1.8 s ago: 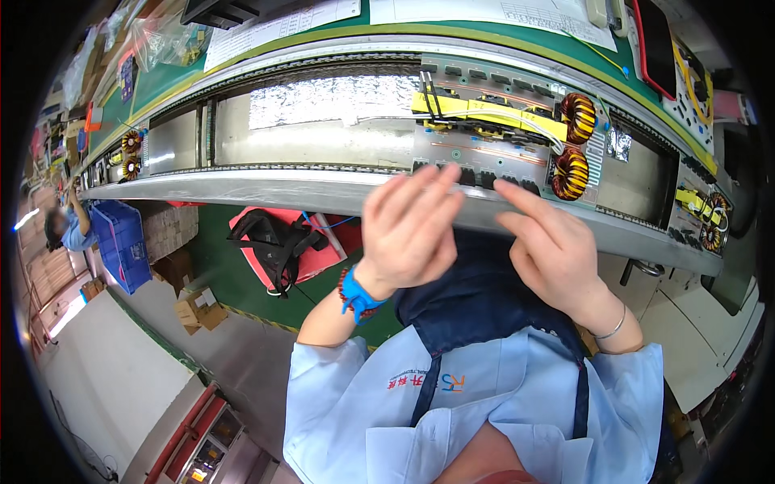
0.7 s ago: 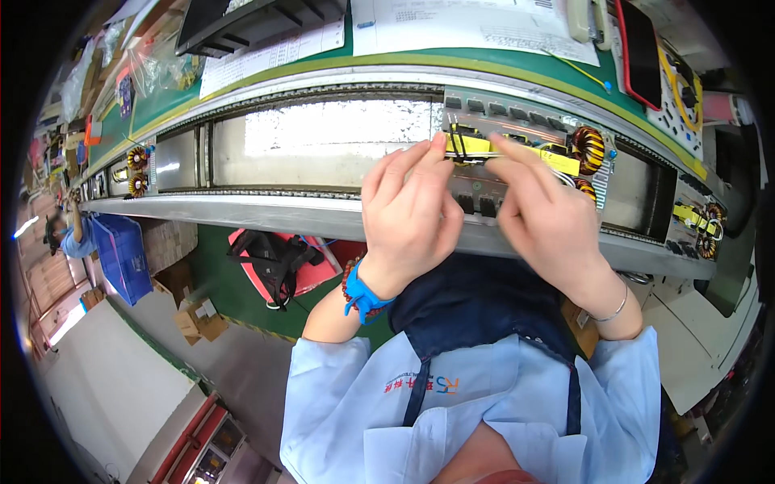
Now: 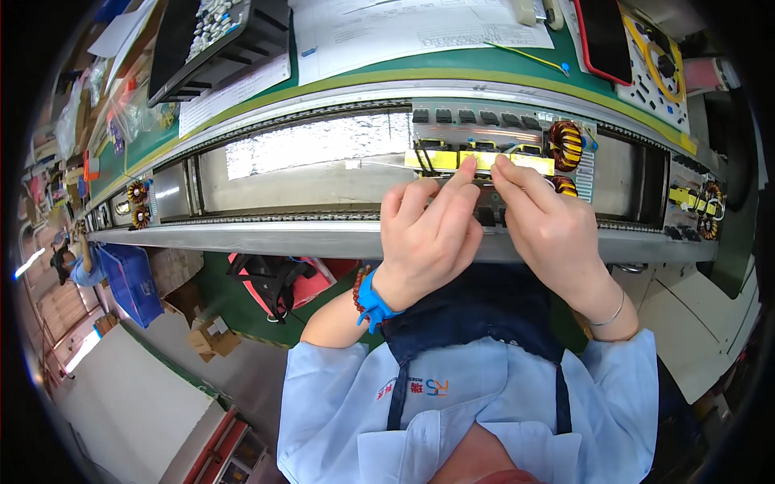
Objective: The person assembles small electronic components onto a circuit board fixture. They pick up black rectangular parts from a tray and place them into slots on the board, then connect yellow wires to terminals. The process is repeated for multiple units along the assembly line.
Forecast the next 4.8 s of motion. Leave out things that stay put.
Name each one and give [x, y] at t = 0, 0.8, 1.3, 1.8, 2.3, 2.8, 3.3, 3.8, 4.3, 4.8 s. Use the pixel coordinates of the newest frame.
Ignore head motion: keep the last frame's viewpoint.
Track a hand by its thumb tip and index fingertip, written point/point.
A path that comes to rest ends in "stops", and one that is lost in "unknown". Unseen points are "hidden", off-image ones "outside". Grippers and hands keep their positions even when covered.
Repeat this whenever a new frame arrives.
circuit board with yellow transformers and coils: [492, 162] [492, 162] [492, 162] [492, 162] [492, 162] [492, 162] [492, 162] [492, 162] [580, 174] [644, 167]
circuit board with yellow transformers and coils: [693, 202] [693, 202] [693, 202] [693, 202] [693, 202] [693, 202] [693, 202] [697, 195] [702, 197] [716, 207]
left hand: [463, 214]/[474, 188] [467, 209]/[487, 183] [516, 221]/[537, 198] [512, 163]/[526, 138] [536, 92]/[532, 89] [518, 123]/[521, 103] [566, 130]/[564, 110] [459, 214]/[473, 200] [494, 242]/[503, 228] [565, 255]/[568, 245]
right hand: [522, 203]/[502, 176] [532, 208]/[520, 175] [565, 214]/[567, 167] [608, 166]/[598, 135] [596, 126]/[576, 101] [618, 142]/[609, 112] [675, 166]/[670, 137] [662, 197]/[667, 179] [675, 198]/[680, 184] [694, 194]/[698, 192]

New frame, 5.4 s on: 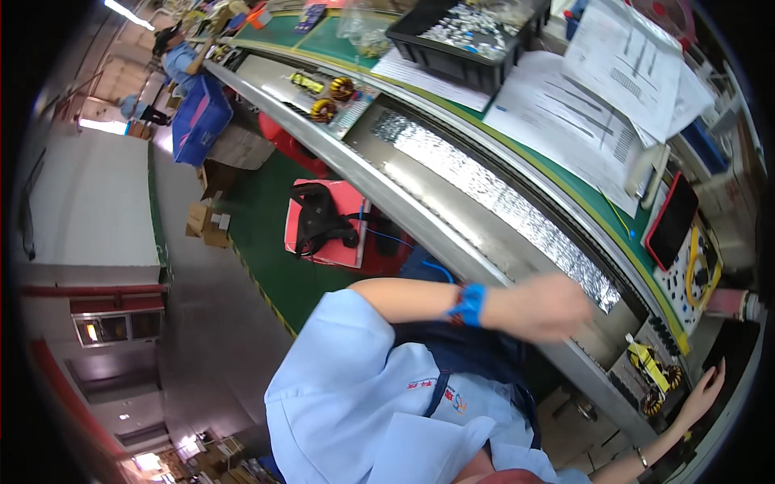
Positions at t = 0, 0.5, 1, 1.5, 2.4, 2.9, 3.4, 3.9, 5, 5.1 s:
circuit board with yellow transformers and coils: [318, 92] [329, 86] [381, 118] [492, 195] [523, 220] [534, 230] [554, 284] stops
left hand: [567, 325]/[574, 312] [331, 109]/[328, 96] [385, 150]/[385, 128] [503, 265]/[521, 229] [431, 231]/[446, 215] [442, 247]/[458, 238] [470, 227]/[486, 209] [482, 230]/[502, 212] [522, 274]/[538, 269] [522, 280]/[536, 274]
right hand: [713, 370]/[722, 360] [678, 311]/[687, 290] [610, 246]/[618, 236] [559, 258]/[568, 259] [592, 270]/[597, 251] [515, 316]/[516, 298] [513, 285]/[519, 258] [500, 250]/[510, 239] [556, 294]/[565, 269] [556, 297]/[565, 273]

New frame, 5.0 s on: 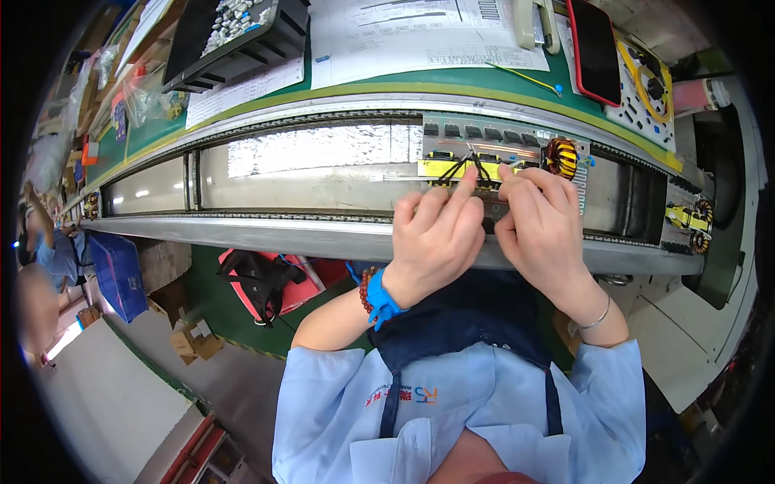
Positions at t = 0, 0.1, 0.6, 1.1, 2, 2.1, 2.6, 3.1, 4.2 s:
circuit board with yellow transformers and coils: [496, 172] [496, 172] [496, 172] [496, 172] [496, 172] [496, 172] [496, 172] [560, 203] [601, 205]
left hand: [461, 218]/[473, 204] [465, 224]/[475, 210] [510, 228]/[528, 211] [532, 213]/[546, 192] [556, 227]/[563, 220] [563, 227]/[572, 215] [559, 130]/[555, 132] [536, 168]/[539, 137] [517, 187]/[515, 194]
right hand: [511, 214]/[504, 186] [514, 217]/[507, 189] [566, 209]/[562, 184] [573, 213]/[573, 194] [598, 222]/[593, 201] [609, 213]/[603, 193] [595, 156]/[576, 143] [629, 174]/[621, 149] [676, 234]/[673, 222]

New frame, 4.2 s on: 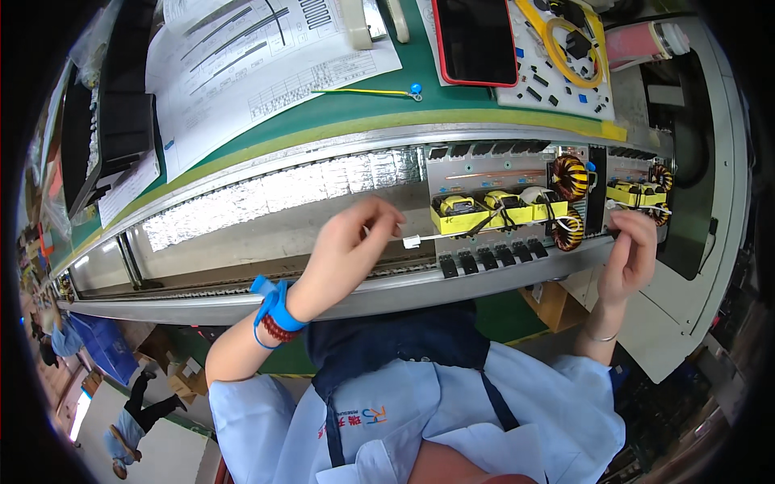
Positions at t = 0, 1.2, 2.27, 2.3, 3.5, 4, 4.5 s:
circuit board with yellow transformers and coils: [636, 196] [636, 196] [656, 190] [658, 190] [706, 273] hidden hidden
circuit board with yellow transformers and coils: [509, 214] [479, 210] [401, 229] [403, 230] [577, 208] [622, 223] [622, 223]
black tray of small parts: [104, 127] [104, 127] [104, 127] [104, 127] [104, 127] [104, 127] [94, 114]
left hand: [393, 218]/[397, 222] [385, 225]/[370, 217] [289, 246]/[302, 230] [290, 247]/[304, 231] [494, 222]/[484, 211] [221, 264]/[216, 253] [92, 150]/[140, 128]
right hand: [620, 230]/[615, 218] [574, 225]/[577, 211] [604, 175]/[618, 169] [608, 174]/[621, 168] [504, 115]/[497, 89] [405, 74]/[402, 58] [375, 152]/[364, 134]

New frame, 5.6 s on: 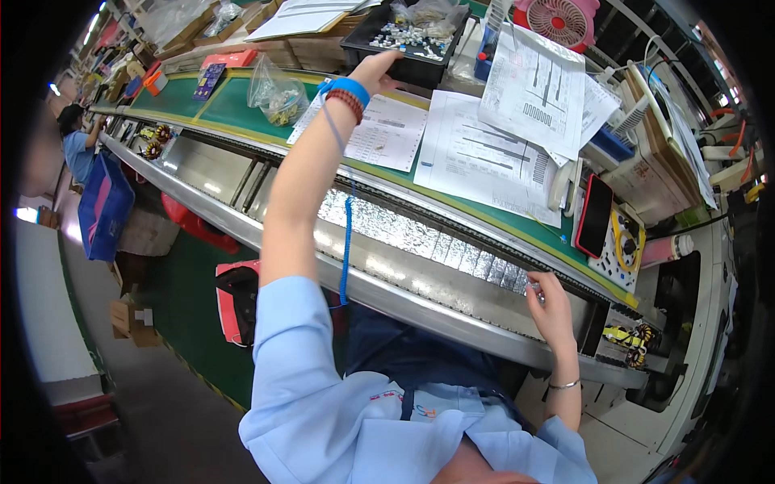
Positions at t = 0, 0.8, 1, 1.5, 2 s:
left hand: [406, 68]/[402, 60] [424, 159]/[428, 151] [412, 156]/[419, 150] [404, 95]/[411, 88] [410, 72]/[413, 53]
right hand: [530, 291]/[532, 278] [540, 249]/[540, 241] [534, 248]/[533, 240] [544, 271]/[544, 263] [554, 254]/[556, 242]

